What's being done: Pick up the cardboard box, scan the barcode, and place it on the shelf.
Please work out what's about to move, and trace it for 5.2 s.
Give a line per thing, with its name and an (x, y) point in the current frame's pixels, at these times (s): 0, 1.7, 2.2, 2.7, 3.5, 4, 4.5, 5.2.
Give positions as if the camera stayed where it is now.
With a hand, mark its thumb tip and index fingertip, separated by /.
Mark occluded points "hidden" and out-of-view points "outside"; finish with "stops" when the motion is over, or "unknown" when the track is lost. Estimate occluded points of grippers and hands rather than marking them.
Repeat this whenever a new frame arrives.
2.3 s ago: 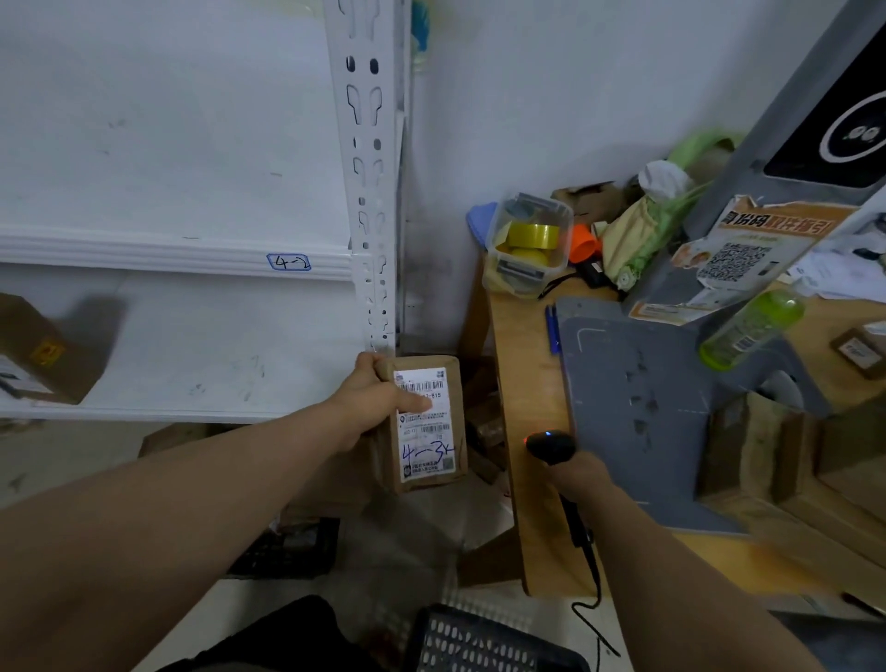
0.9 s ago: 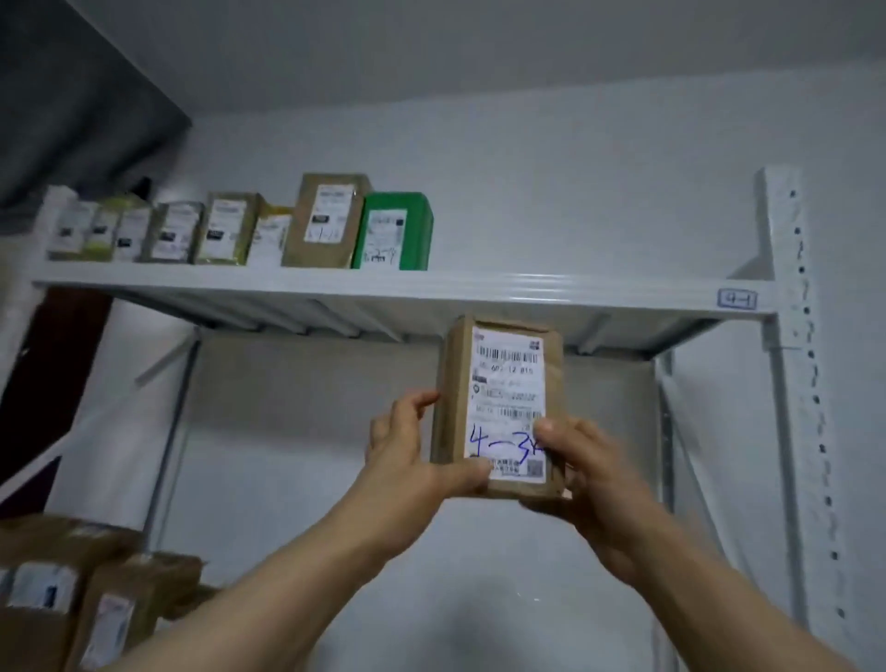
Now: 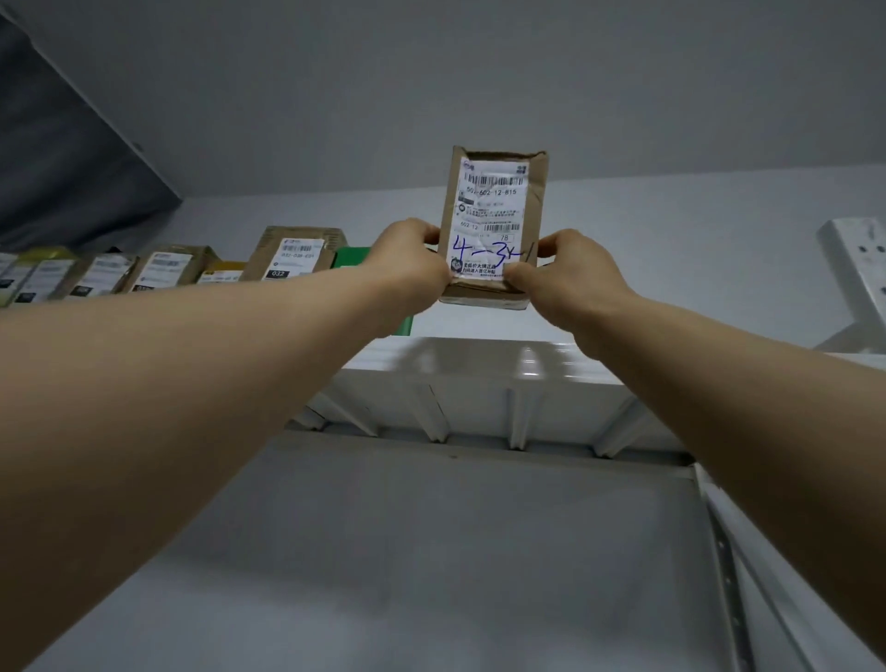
small cardboard box marked 4-3-4: (493, 226) (452, 290) (448, 278) hidden hidden hidden hidden hidden
left hand: (449, 270)/(457, 239) (388, 319)/(403, 311) unknown
right hand: (509, 263)/(524, 263) (449, 307)/(462, 320) unknown

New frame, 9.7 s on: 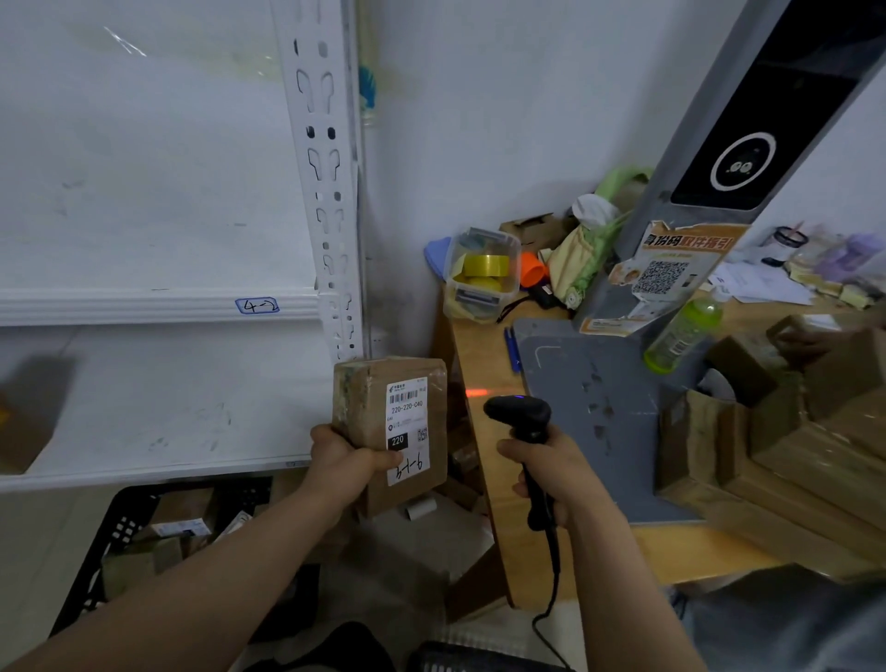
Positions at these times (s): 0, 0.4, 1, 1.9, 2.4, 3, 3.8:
cardboard box labeled 220, marked 3-1-6: (393, 431) (423, 433) (441, 443) (411, 430) outside outside outside
black handheld barcode scanner: (529, 443) (550, 465) (546, 474) (532, 502) (532, 502) hidden hidden
left hand: (399, 460)/(354, 428) (424, 464)/(379, 430) (432, 476)/(385, 436) (409, 449)/(369, 411) (174, 266)/(175, 196) outside outside
right hand: (499, 447)/(508, 428) (549, 484)/(544, 481) (554, 501)/(560, 481) (486, 441)/(481, 414) (298, 254)/(320, 197) outside outside

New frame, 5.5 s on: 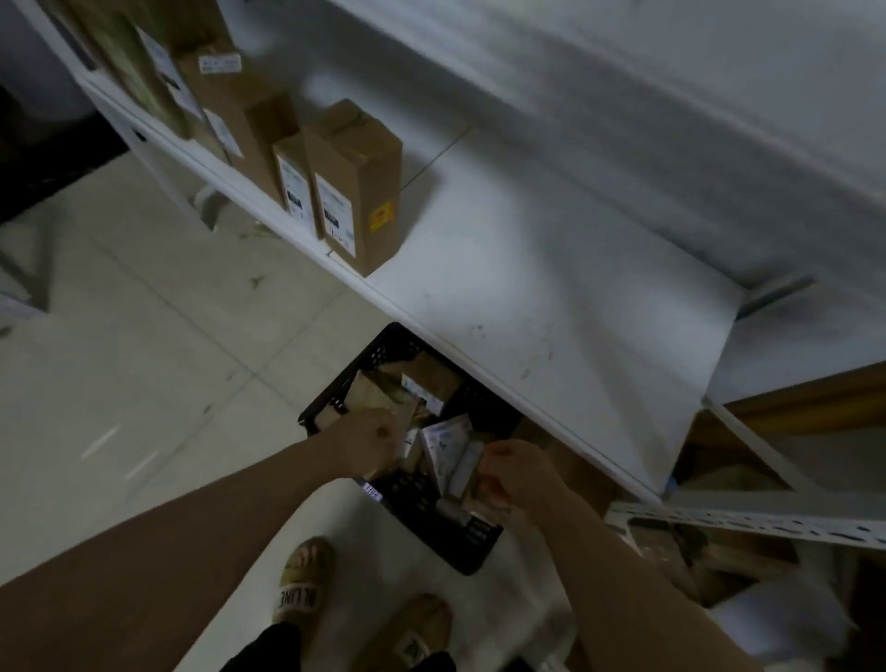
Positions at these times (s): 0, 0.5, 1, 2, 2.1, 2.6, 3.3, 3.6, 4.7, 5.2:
small cardboard box labeled 070, marked 4-3-5: (429, 382) (429, 382) (437, 406) (468, 473) (474, 570) hidden hidden hidden outside outside
left hand: (388, 448)/(397, 446) (400, 383)/(405, 382) (423, 374)/(421, 383) (402, 654)/(352, 300) outside/(220, 195) unknown
right hand: (487, 471)/(485, 475) (450, 407)/(463, 403) (447, 416)/(452, 421) (684, 371)/(567, 407) outside/(591, 430) unknown

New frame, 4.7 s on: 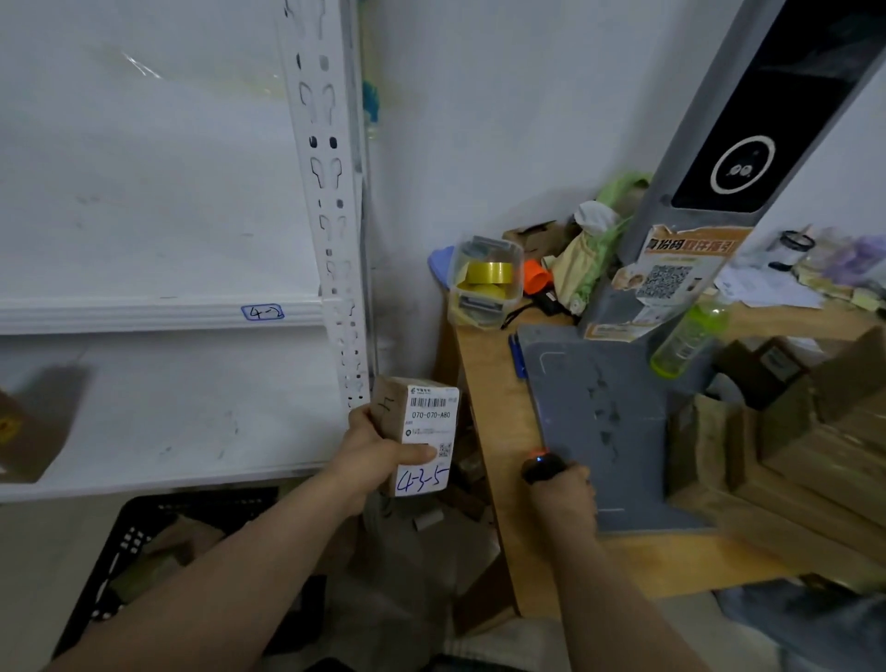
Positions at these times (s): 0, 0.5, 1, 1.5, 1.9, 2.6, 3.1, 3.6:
small cardboard box labeled 070, marked 4-3-5: (415, 435) (389, 441) (377, 434) (380, 433) (408, 443) (430, 451) (400, 379) hidden
black handheld barcode scanner: (544, 472) (499, 455) (478, 434) (484, 436) (522, 459) (534, 488) (540, 516) hidden
left hand: (430, 455)/(383, 412) (413, 454)/(365, 427) (404, 445)/(346, 424) (407, 446)/(352, 421) (431, 460)/(377, 425) (449, 473)/(404, 434) (409, 396)/(371, 342) unknown
right hand: (533, 483)/(567, 477) (480, 469)/(478, 451) (445, 428)/(445, 417) (452, 430)/(452, 422) (514, 472)/(518, 467) (531, 495)/(552, 463) (442, 388)/(432, 361) unknown

